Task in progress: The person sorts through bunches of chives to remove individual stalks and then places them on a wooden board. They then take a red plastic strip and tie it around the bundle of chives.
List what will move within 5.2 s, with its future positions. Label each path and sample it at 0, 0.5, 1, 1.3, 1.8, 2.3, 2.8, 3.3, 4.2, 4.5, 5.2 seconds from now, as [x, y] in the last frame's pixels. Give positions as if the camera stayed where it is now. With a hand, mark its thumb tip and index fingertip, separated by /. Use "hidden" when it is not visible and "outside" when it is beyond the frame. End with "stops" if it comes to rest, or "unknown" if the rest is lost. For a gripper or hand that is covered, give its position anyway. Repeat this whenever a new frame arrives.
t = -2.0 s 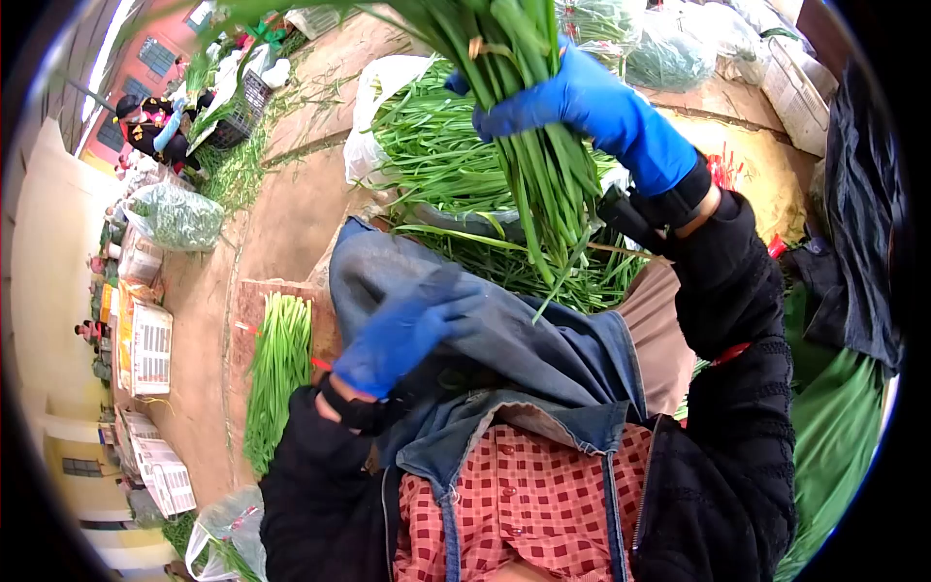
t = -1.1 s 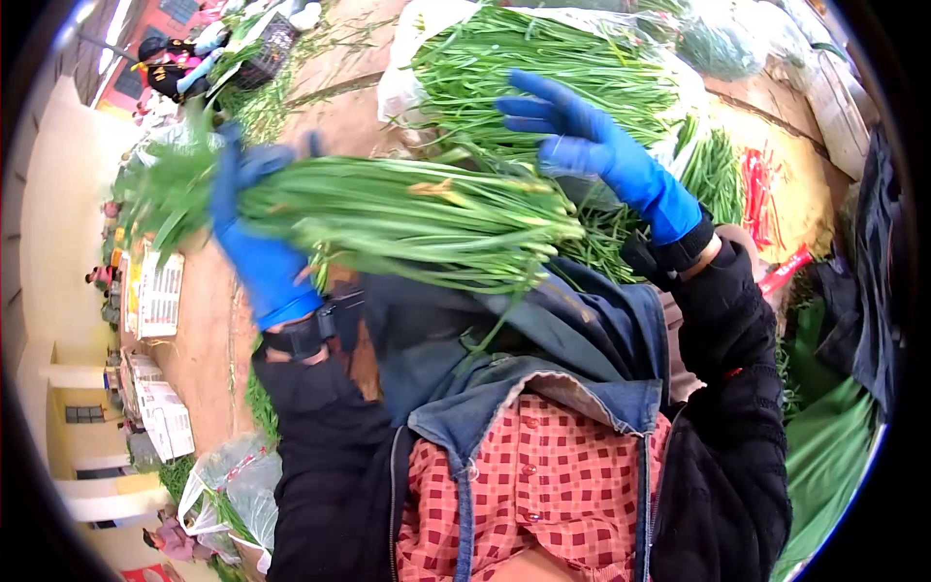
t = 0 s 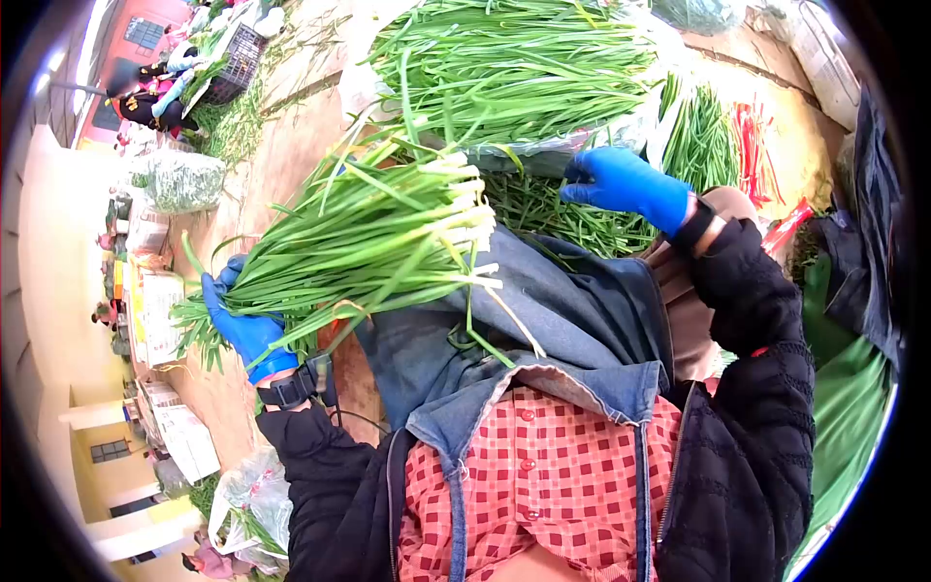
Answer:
bunch of green chives: [356, 240] [346, 236] [358, 248] [352, 253] [365, 251] [359, 255] [360, 257] [359, 262] [354, 269] [356, 273] [344, 272]
left hand: [205, 275]/[223, 276] [217, 285]/[232, 299] [222, 301]/[240, 316] [224, 293]/[241, 310] [241, 299]/[258, 297] [227, 299]/[246, 301] [229, 299]/[251, 311] [229, 308]/[249, 319] [223, 306]/[242, 321] [225, 317]/[242, 318] [219, 309]/[229, 309]
right hand: [556, 171]/[553, 153] [440, 202]/[446, 178] [475, 199]/[460, 196] [448, 207]/[439, 208] [567, 124]/[559, 139] [454, 190]/[456, 173] [453, 198]/[452, 191] [492, 185]/[483, 169] [477, 209]/[441, 187] [558, 154]/[569, 157] [448, 244]/[431, 225]

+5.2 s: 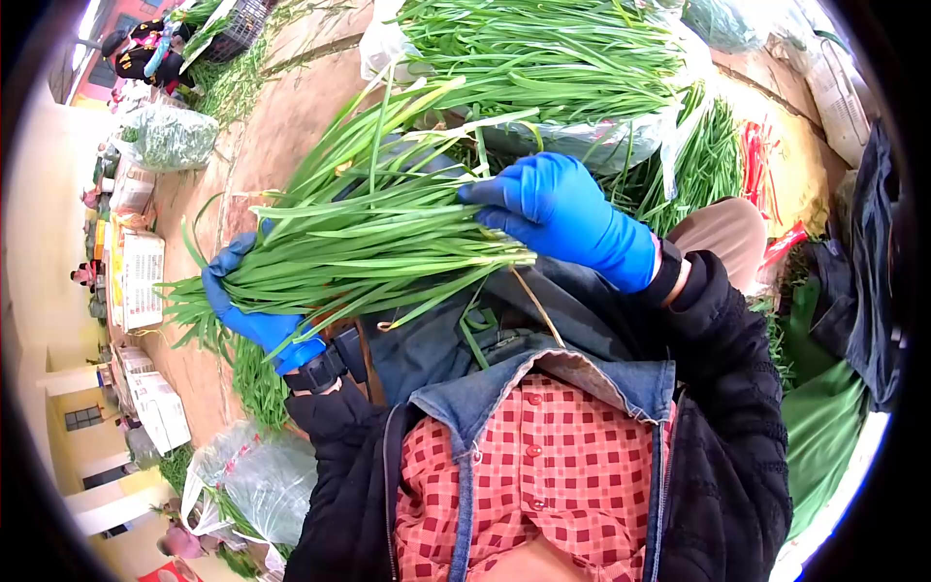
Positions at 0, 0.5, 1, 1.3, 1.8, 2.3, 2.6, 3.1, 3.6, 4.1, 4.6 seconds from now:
left hand: [209, 269]/[222, 269] [207, 264]/[226, 265] [199, 261]/[225, 286] [198, 264]/[224, 290] [205, 266]/[230, 286] [207, 273]/[231, 297] [196, 275]/[224, 293] [202, 279]/[229, 292] [233, 273]/[245, 287] [225, 271]/[238, 283] [222, 275]/[240, 285]
right hand: [485, 214]/[469, 192] [590, 123]/[593, 117] [472, 210]/[466, 185] [448, 215]/[443, 194] [479, 163]/[464, 159] [600, 189]/[576, 169] [502, 207]/[501, 195] [459, 191]/[467, 181] [511, 222]/[497, 185] [479, 222]/[495, 208] [550, 202]/[546, 181]

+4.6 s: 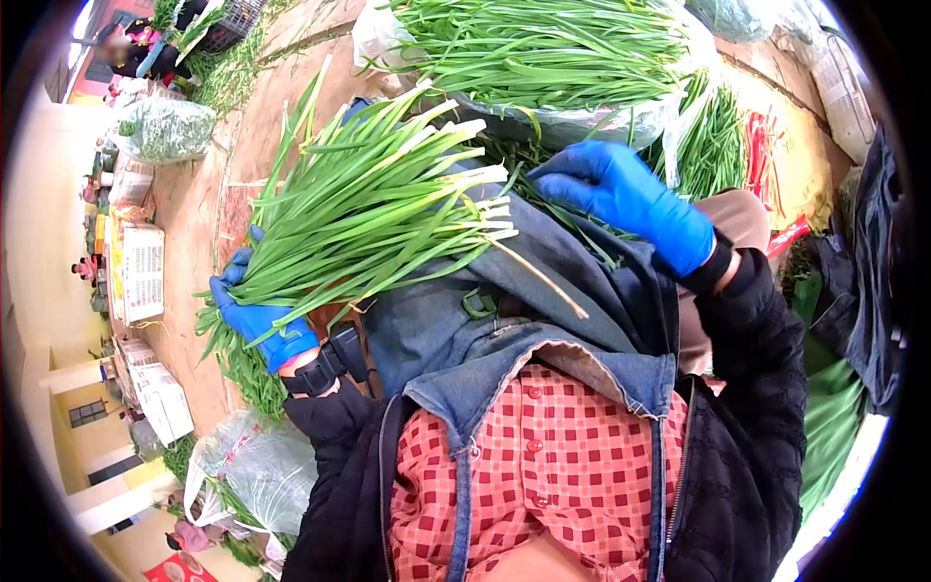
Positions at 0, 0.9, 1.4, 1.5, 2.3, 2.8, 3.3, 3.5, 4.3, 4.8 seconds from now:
bunch of green chives: [352, 215] [358, 209] [360, 206] [363, 204] [356, 197] [365, 200] [358, 200] [344, 213] [339, 224] [337, 223]
single chive stalk: hidden hidden hidden hidden hidden [600, 104] outside [367, 152] hidden hidden
left hand: [215, 269]/[232, 279] [226, 271]/[237, 283] [233, 266]/[244, 278] [240, 267]/[249, 278] [218, 258]/[232, 270] [230, 259]/[245, 268] [204, 261]/[226, 263] [199, 275]/[224, 272] [225, 272]/[227, 224] [222, 281]/[216, 220]
right hand: [544, 192]/[541, 170] [574, 186]/[560, 139] [594, 185]/[585, 146] [541, 207]/[530, 174] [487, 167]/[492, 148] [666, 116]/[663, 105] unknown

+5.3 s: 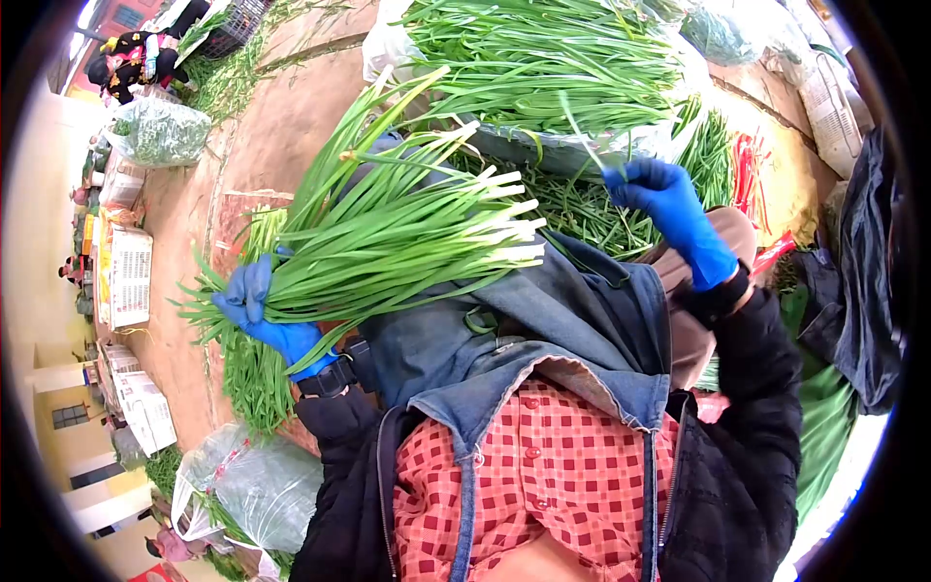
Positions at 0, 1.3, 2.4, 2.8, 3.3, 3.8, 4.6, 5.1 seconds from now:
bunch of green chives: [371, 244] [363, 249] [352, 261] [353, 259] [357, 218] outside [333, 198] [328, 221]
left hand: [214, 288]/[235, 303] [213, 285]/[234, 304] [203, 287]/[226, 309] [204, 273]/[221, 289] [189, 168]/[209, 145] unknown
right hand: [617, 186]/[608, 173] [495, 173]/[483, 165] [546, 167]/[554, 180] [496, 219]/[476, 193] [469, 288]/[456, 122] [454, 51]/outside [520, 163]/[483, 132] [505, 137]/[490, 119]

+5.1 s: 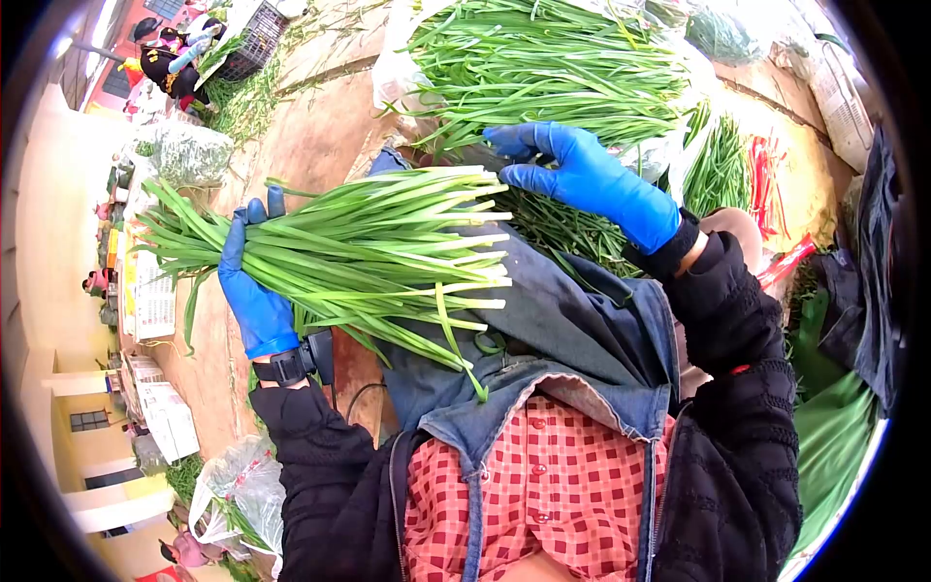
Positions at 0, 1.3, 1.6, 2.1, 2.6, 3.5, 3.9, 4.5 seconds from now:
bunch of green chives: [342, 247] [310, 248] [326, 245] [338, 255] [345, 260] [346, 251] [358, 229] [351, 234]
left hand: [239, 220]/[247, 206] [213, 263]/[215, 253] [217, 244]/[221, 239] [232, 248]/[237, 245] [243, 251]/[248, 237] [243, 256]/[246, 239] [259, 246]/[269, 217] [248, 246]/[253, 232]
right hand: [502, 164]/[489, 145] [609, 199]/[616, 190] [444, 205]/[432, 189] [500, 189]/[497, 181] [529, 188]/[533, 175] [551, 214]/[543, 198] [486, 154]/[484, 164] [448, 219]/[432, 204]

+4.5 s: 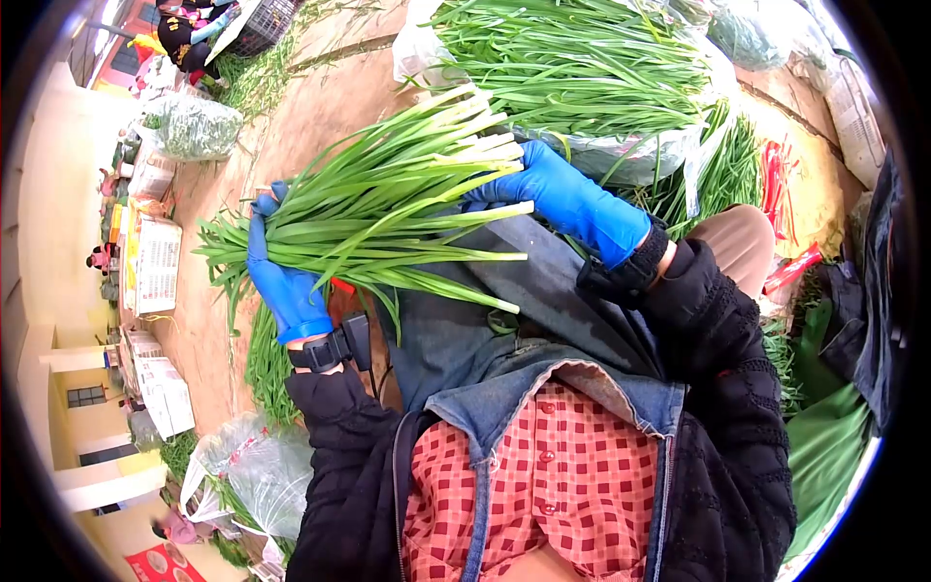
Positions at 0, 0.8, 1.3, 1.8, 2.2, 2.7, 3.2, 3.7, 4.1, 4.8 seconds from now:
bunch of green chives: [367, 204] [341, 209] [342, 203] [296, 192] [299, 82] [298, 58] outside [580, 118] [654, 70] [506, 282]
left hand: [257, 212]/[263, 197] [241, 244]/[245, 228] [257, 228]/[263, 208] [210, 217]/[212, 194] [212, 131]/[203, 101] [168, 104]/[177, 69] unknown
right hand: [472, 191]/[455, 176] [610, 193]/[620, 185] [466, 217]/[468, 211] [653, 190]/[652, 180] [350, 266]/[356, 203] [615, 204]/[614, 201] outside/[378, 30] outside [648, 74]/[559, 81] [489, 240]/[480, 217]

